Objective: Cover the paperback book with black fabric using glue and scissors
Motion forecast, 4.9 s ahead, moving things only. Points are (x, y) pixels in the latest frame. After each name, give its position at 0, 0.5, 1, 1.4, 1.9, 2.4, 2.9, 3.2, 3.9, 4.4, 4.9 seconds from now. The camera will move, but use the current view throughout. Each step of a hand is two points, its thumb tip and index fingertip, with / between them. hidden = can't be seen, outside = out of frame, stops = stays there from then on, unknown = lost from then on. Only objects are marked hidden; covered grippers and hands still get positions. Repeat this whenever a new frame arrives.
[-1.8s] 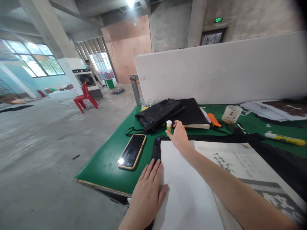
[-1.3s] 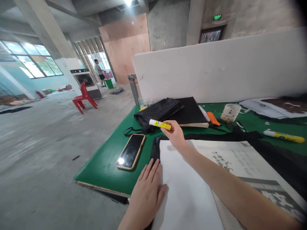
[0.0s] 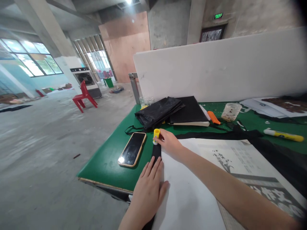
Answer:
yellow and white glue stick: (156, 135) (160, 135) (171, 122) (175, 119) (169, 125) (172, 125) stops
right hand: (155, 139)/(158, 138) (159, 136)/(162, 135) (171, 125)/(175, 121) (179, 119)/(176, 117) (169, 129)/(171, 125) (170, 126)/(176, 123) (161, 137)/(160, 132) (161, 139)/(160, 131) (161, 140)/(158, 139) (160, 145)/(156, 139) (159, 145)/(155, 143)

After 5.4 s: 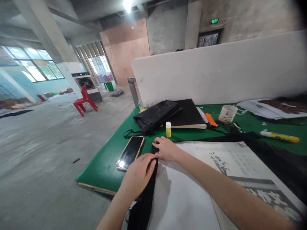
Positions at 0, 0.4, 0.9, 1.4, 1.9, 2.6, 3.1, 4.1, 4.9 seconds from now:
yellow and white glue stick: (168, 130) (168, 130) (168, 130) (168, 130) (168, 130) (168, 130) (168, 130) (169, 129) (162, 136)
large black fabric sheet: (154, 152) (155, 159) stops
left hand: (153, 162)/(157, 158) (153, 147)/(157, 140) (155, 150)/(159, 143) (155, 150)/(158, 143) (154, 149)/(156, 140) (153, 149)/(158, 144) (152, 149)/(158, 145) (153, 147)/(157, 140) (154, 147)/(153, 134)
right hand: (156, 154)/(154, 147) (164, 159)/(158, 152) (164, 157)/(160, 154) (162, 152)/(165, 145) (163, 153)/(163, 150) (163, 152)/(160, 146) (164, 152)/(161, 148) (168, 134)/(170, 131) (160, 137)/(164, 138)

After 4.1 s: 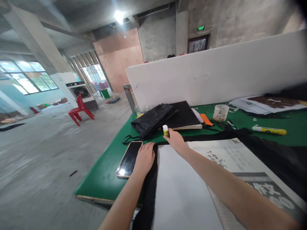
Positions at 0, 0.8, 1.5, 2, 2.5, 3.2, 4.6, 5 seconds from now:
yellow and white glue stick: (166, 132) (160, 139) (153, 140) (165, 134) (160, 142) (159, 148) (163, 134) (162, 142)
left hand: (152, 151)/(156, 144) (153, 151)/(151, 138) (153, 151)/(154, 144) stops
right hand: (165, 137)/(167, 134) (158, 140)/(162, 141) (152, 144)/(154, 142) (164, 136)/(165, 136) (159, 144)/(160, 143) (159, 151)/(161, 149) (163, 137)/(165, 136) (162, 146)/(165, 143)

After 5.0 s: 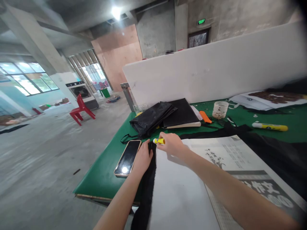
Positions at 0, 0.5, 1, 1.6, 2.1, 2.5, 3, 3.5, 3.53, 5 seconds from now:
yellow and white glue stick: (159, 141) (164, 136) (160, 140) (161, 136) (155, 140) (156, 139) (153, 141) (158, 136) (158, 137) (167, 124)
large black fabric sheet: (153, 162) (153, 162) (150, 164) (146, 169) (144, 170) (144, 170) (144, 171) (144, 169) (144, 169) (147, 167)
left hand: (150, 150)/(151, 141) (150, 150)/(151, 141) (148, 147)/(152, 141) (151, 150)/(150, 149) (146, 147)/(143, 142) (144, 149)/(144, 146) (143, 149)/(144, 148) (143, 149)/(144, 148) (143, 149)/(144, 148) (150, 146)/(151, 144)
right hand: (159, 145)/(162, 142) (164, 138)/(166, 136) (161, 142)/(163, 141) (161, 137)/(163, 135) (156, 143)/(155, 139) (157, 138)/(159, 142) (155, 138)/(160, 146) (162, 133)/(162, 140) (161, 134)/(162, 140) (166, 129)/(169, 124)

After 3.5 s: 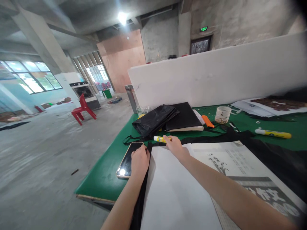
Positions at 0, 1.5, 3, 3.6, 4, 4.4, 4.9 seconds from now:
yellow and white glue stick: (161, 139) (171, 127) (171, 133) stops
large black fabric sheet: (147, 171) (151, 169) (149, 163) (156, 165) (158, 164) (158, 163) (158, 146)
left hand: (146, 151)/(147, 150) (154, 149)/(154, 146) (143, 188)/(143, 176) (156, 183)/(161, 179) (153, 163)/(159, 157) (156, 162)/(161, 158) (160, 159)/(162, 156)
right hand: (165, 136)/(165, 143) (170, 131)/(173, 127) (163, 150)/(162, 150) (161, 156)/(161, 159) (162, 153)/(160, 153) (161, 145)/(160, 141) (162, 146)/(158, 141)

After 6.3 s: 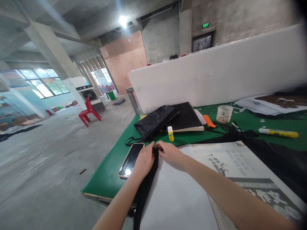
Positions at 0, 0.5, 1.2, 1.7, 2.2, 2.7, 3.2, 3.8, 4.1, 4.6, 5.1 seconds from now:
large black fabric sheet: (155, 163) (155, 165) (155, 166) (154, 168) (152, 171) (152, 171) (153, 172) (150, 174) (150, 174) (151, 174) (152, 180)
left hand: (152, 154)/(155, 144) (153, 155)/(154, 145) (152, 155)/(154, 149) (153, 155)/(153, 150) (153, 155)/(154, 152) (152, 154)/(154, 149) (154, 159)/(156, 151) (152, 157)/(157, 152) (154, 157)/(157, 152) (154, 158)/(155, 150) (154, 160)/(155, 151)
right hand: (160, 152)/(156, 148) (156, 157)/(158, 153) (156, 157)/(158, 152) (156, 157)/(156, 153) (159, 158)/(158, 158) (158, 160)/(155, 155) (158, 159)/(155, 153) (156, 164)/(155, 157) (155, 163)/(155, 157) (158, 161)/(156, 153) (156, 164)/(155, 156)

